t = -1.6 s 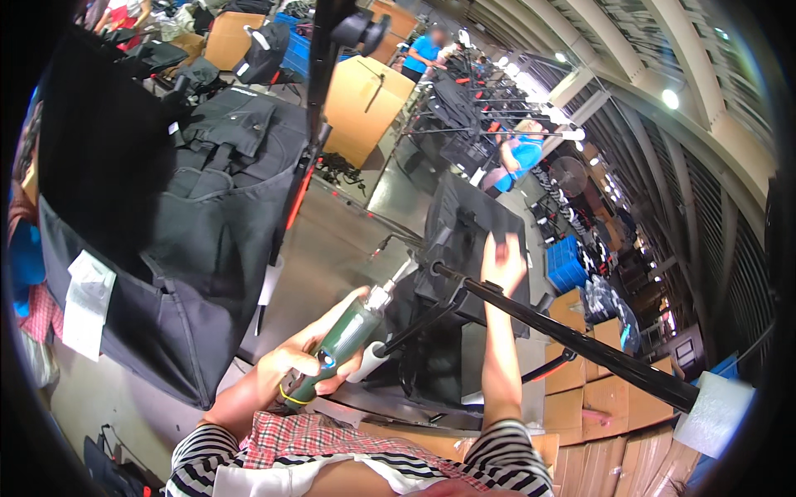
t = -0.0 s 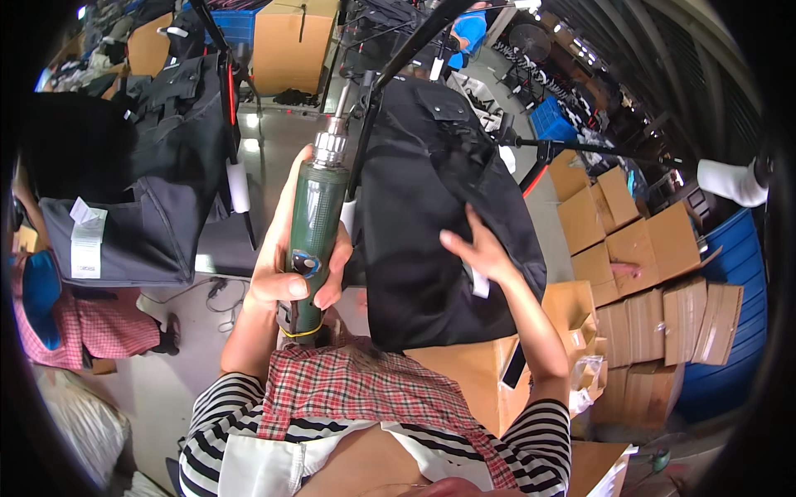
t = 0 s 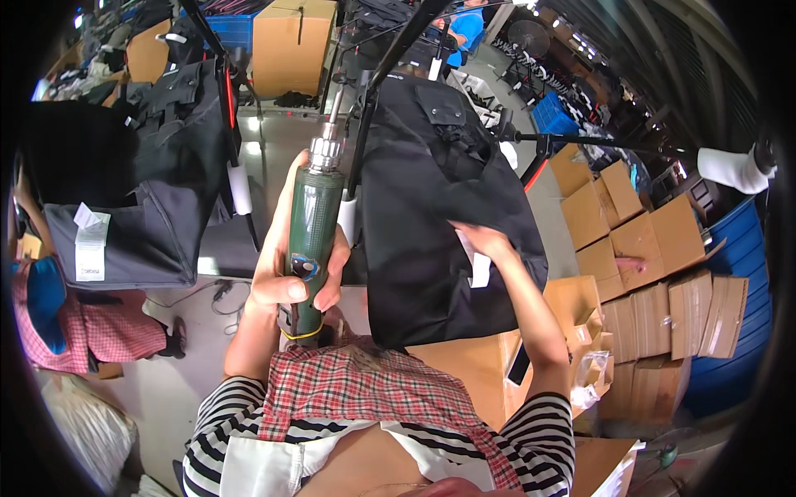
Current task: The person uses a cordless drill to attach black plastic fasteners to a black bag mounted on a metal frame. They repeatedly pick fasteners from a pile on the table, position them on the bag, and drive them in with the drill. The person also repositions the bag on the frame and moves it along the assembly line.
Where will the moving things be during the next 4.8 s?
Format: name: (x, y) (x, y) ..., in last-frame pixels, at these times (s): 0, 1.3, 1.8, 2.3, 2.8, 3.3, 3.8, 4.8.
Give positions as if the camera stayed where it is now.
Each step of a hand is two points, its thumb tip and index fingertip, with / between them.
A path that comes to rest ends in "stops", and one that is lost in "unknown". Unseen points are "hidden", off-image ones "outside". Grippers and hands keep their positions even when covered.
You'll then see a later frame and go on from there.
green electric drill: (313, 229) (307, 194) (296, 196) (321, 179) (352, 176) (384, 186) (371, 237) (407, 279)
metal frame with black fabric bag: (442, 217) (436, 202) (439, 180) (438, 183) (450, 179) (460, 186) (445, 183) (445, 183)
small black plastic fastener: (342, 83) (347, 77) (339, 75) (378, 53) (434, 34) (447, 34) hidden hidden
left hand: (305, 286)/(306, 159) (299, 236)/(307, 144) (290, 243)/(298, 141) (312, 251)/(322, 123) (348, 268)/(357, 116) (398, 258)/(384, 111) (344, 322)/(371, 167) (384, 337)/(408, 224)
right hand: (451, 226)/(470, 197) (475, 106)/(473, 98) (460, 30)/(452, 2) (409, 30)/(417, 0) (461, 38)/(442, 7) (469, 45)/(449, 8) (537, 68)/(539, 34) (521, 298)/(527, 299)

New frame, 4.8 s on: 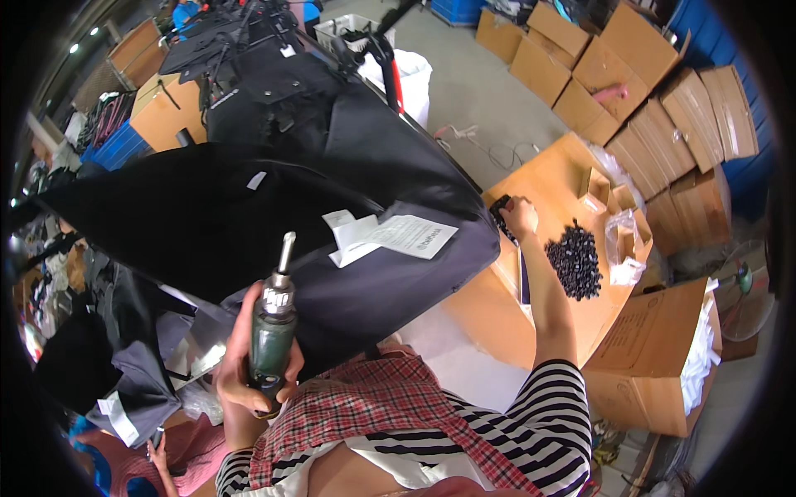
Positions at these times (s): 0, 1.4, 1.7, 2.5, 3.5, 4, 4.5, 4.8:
green electric drill: (272, 338) (174, 376) (119, 349) (117, 336) (114, 305) (88, 259) (96, 230) (125, 277)
metal frame with black fabric bag: (298, 199) (298, 199) (298, 199) (298, 199) (254, 200) (233, 214) (136, 249) (211, 221)
small black plastic fastener: (507, 205) (111, 269) (44, 243) (57, 229) (30, 201) hidden hidden (57, 179)
left hand: (269, 409)/(257, 274) (187, 438)/(161, 299) (125, 409)/(105, 275) (131, 391)/(107, 293) (124, 346)/(97, 262) (88, 276)/(63, 225) (99, 237)/(66, 196) (150, 306)/(97, 239)
right hand: (502, 212)/(509, 209) (133, 273)/(97, 275) (186, 375)/(122, 321) (94, 271)/(103, 261) (114, 183)/(112, 158) (130, 165)/(135, 160) (83, 168)/(58, 113) (124, 159)/(115, 137)

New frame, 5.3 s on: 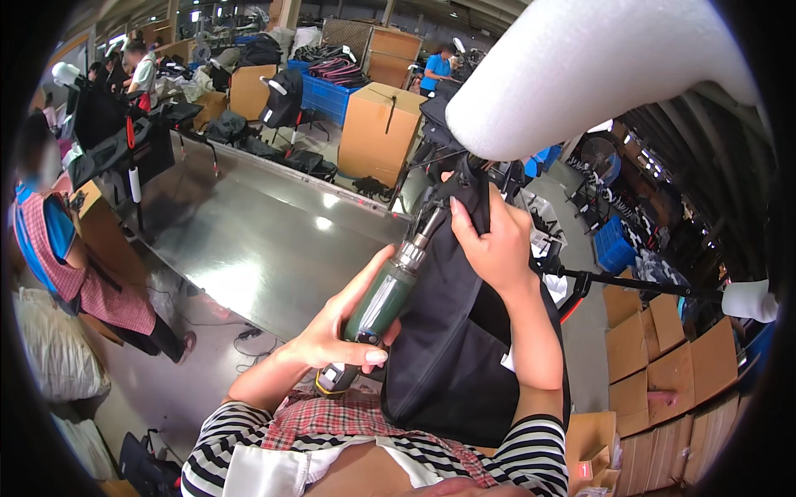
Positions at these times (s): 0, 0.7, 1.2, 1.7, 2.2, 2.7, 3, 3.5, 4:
green electric drill: (379, 307) (393, 314) (316, 350) (436, 378) (460, 368) (463, 367) (477, 356) (481, 321) (503, 321)
metal frame with black fabric bag: (466, 317) (474, 317) (489, 320) (499, 330) (467, 296) (481, 304) (527, 308) (546, 309) (517, 296)
left hand: (385, 360)/(384, 248) (390, 342)/(408, 257) (312, 362)/(327, 312) (433, 392)/(452, 364) (447, 379)/(466, 338) (436, 374)/(479, 330) (470, 369)/(497, 315) (478, 336)/(504, 275) (499, 333)/(524, 282)
right hand: (458, 202)/(461, 177) (456, 201)/(463, 180) (550, 275)/(561, 247) (616, 371)/(593, 361) (417, 368)/(430, 359) (495, 397)/(488, 389) (601, 453)/(601, 446) (635, 496)/(635, 491) (567, 337)/(563, 342)

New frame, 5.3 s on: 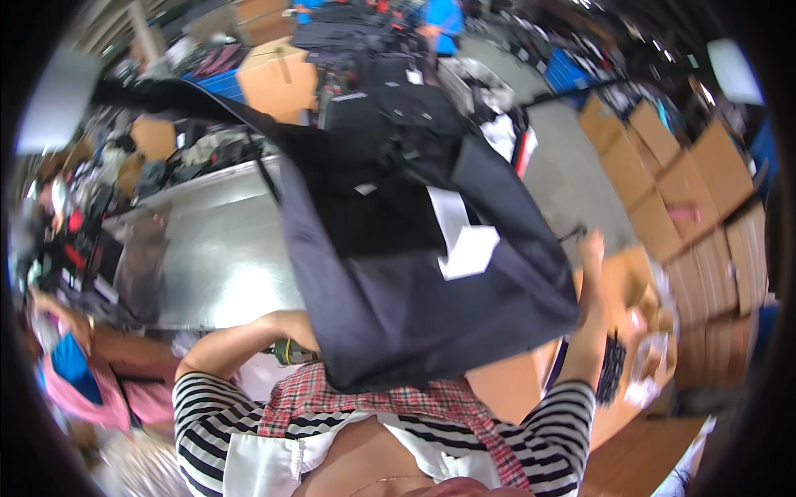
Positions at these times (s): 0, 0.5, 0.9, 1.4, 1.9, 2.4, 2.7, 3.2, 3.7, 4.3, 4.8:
green electric drill: (294, 353) (276, 391) (294, 328) (318, 301) (325, 293) (316, 339) (319, 346) (339, 337) (395, 346) (385, 330) (330, 285)
metal frame with black fabric bag: (398, 230) (320, 211) (166, 249) (149, 255) stops
metal frame with black fabric bag: (361, 43) (361, 43) (361, 43) (354, 46) (353, 48) (339, 99) (363, 109) (411, 141) stops
small black plastic fastener: hidden hidden hidden hidden hidden hidden hidden hidden (570, 297) (549, 240) (378, 178)
left hand: (339, 354)/(355, 322) (302, 363)/(299, 342) (297, 326)/(301, 317) (322, 293)/(319, 298) (330, 290)/(327, 293) (321, 343)/(323, 327) (328, 351)/(331, 329) (350, 344)/(349, 316) (402, 355)/(398, 330) (399, 345)/(392, 305) (341, 330)/(337, 236)
right hand: (580, 236)/(590, 231) (399, 163)/(388, 177) (255, 182)/(258, 176) (408, 68)/(418, 67) (391, 74)/(399, 78) (335, 130)/(345, 126) (410, 194)/(418, 192) (385, 267)/(395, 243) (567, 298)/(570, 299) (555, 243)/(557, 240) (379, 182)/(377, 171)

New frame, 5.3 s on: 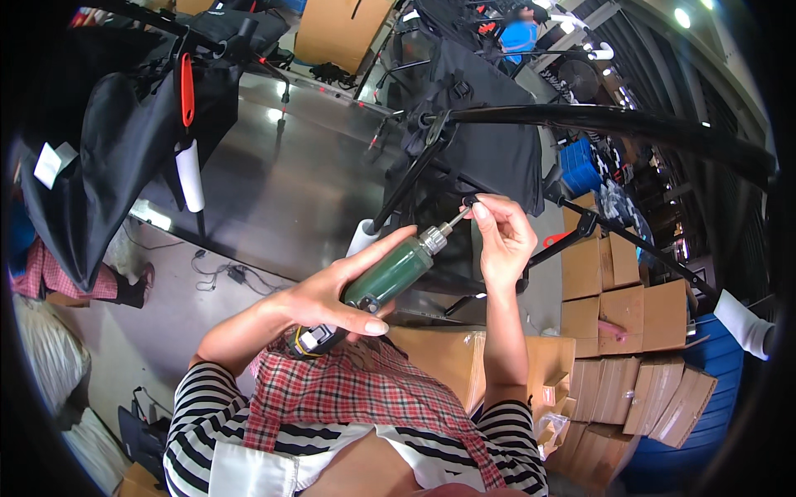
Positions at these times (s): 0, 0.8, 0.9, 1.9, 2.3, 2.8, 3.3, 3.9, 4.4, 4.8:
green electric drill: (386, 281) (366, 263) (364, 261) (390, 168) (347, 162) (345, 155) (351, 235) (308, 245) (328, 227) (379, 281)
metal frame with black fabric bag: (479, 155) (479, 155) (479, 155) (479, 155) (483, 153) (505, 157) (459, 263) (456, 260) (489, 254) (495, 256)
small black plastic fastener: (470, 201) (468, 201) (466, 199) (456, 99) (396, 82) (382, 40) (415, 46) (361, 67) (399, 62) (527, 139)
left hand: (385, 335)/(407, 234) (348, 321)/(401, 220) (341, 317)/(399, 221) (365, 185)/(414, 141) (341, 192)/(362, 127) (336, 182)/(350, 109) (343, 280)/(362, 156) (303, 308)/(303, 165) (321, 295)/(332, 140) (368, 383)/(405, 187)
right hand: (474, 208)/(477, 199) (471, 210)/(474, 198) (469, 210)/(471, 198) (389, 288)/(385, 266) (437, 89)/(439, 81) (587, 107)/(619, 45) (456, 286)/(499, 251) (528, 183)/(527, 182) (567, 171)/(594, 105) (592, 135)/(605, 100)

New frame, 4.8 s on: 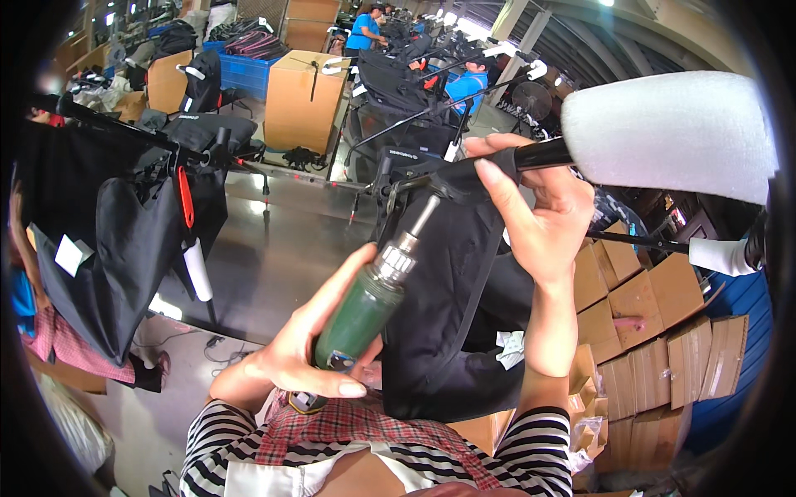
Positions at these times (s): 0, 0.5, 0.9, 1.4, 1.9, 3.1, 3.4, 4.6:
green electric drill: (358, 317) (394, 317) (410, 323) (406, 371) (403, 375) (442, 381) (422, 374) (282, 273)
metal frame with black fabric bag: (454, 286) (466, 285) (472, 286) (453, 293) stops
small black plastic fastener: (438, 194) (483, 182) (492, 176) hidden hidden hidden hidden hidden
small black plastic fastener: hidden hidden hidden hidden (517, 388) (535, 295) (520, 283) (340, 119)
left hand: (364, 391)/(365, 250) (393, 390)/(404, 244) (416, 386)/(429, 250) (375, 441)/(418, 311) (383, 429)/(417, 332) (428, 447)/(457, 329) (416, 444)/(439, 318) (262, 322)/(297, 205)
right hand: (486, 172)/(489, 142) (502, 179)/(487, 140) (508, 181)/(490, 139) (575, 269)/(573, 255) (513, 391)/(517, 391) (530, 306)/(539, 290) (513, 293)/(525, 274) (425, 228)/(432, 229)

